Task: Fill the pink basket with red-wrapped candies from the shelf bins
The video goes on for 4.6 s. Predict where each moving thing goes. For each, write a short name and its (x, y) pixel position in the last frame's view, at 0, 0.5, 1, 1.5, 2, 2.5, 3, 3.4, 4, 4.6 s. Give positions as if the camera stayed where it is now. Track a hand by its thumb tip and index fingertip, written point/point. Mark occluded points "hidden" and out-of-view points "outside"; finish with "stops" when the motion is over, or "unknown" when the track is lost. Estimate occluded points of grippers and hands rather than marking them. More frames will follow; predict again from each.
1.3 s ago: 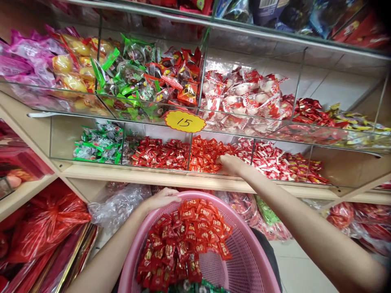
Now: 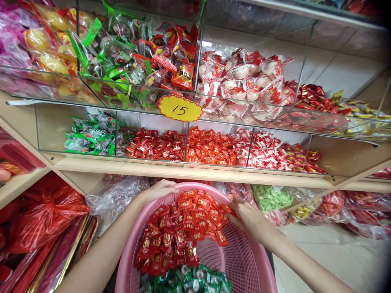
handful of red-wrapped candies: (231, 211) (227, 237) (223, 239) (221, 236) (222, 234) (225, 233) (224, 231) (225, 232) (223, 234) (223, 236)
right hand: (231, 214)/(231, 215) (238, 239)/(234, 244) (232, 243)/(230, 248) (236, 237)/(227, 235) (227, 236)/(229, 236) (231, 233)/(235, 237) (227, 229)/(233, 223) (239, 230)/(231, 222) (231, 235)/(229, 227) (234, 238)/(231, 230)

